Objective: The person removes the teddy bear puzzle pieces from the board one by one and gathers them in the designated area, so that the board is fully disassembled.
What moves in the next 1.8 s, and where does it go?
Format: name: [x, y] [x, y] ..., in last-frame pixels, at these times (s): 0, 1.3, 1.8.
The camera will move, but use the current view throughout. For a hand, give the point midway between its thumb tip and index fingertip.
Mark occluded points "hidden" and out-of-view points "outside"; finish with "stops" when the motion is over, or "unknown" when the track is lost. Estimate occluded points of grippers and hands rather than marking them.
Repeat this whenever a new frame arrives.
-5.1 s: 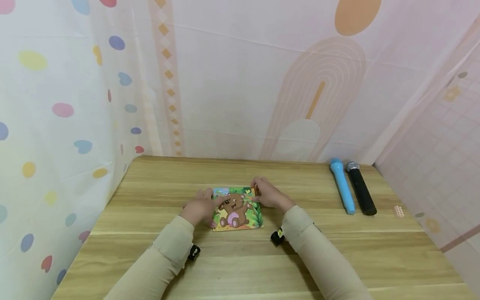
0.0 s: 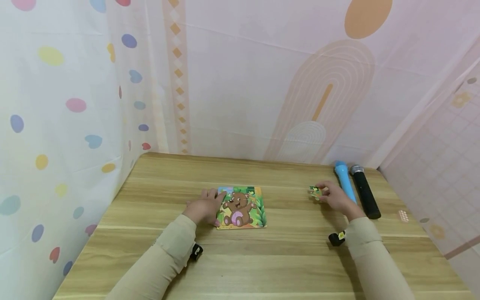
right hand: [305, 191] [309, 186] [283, 177]

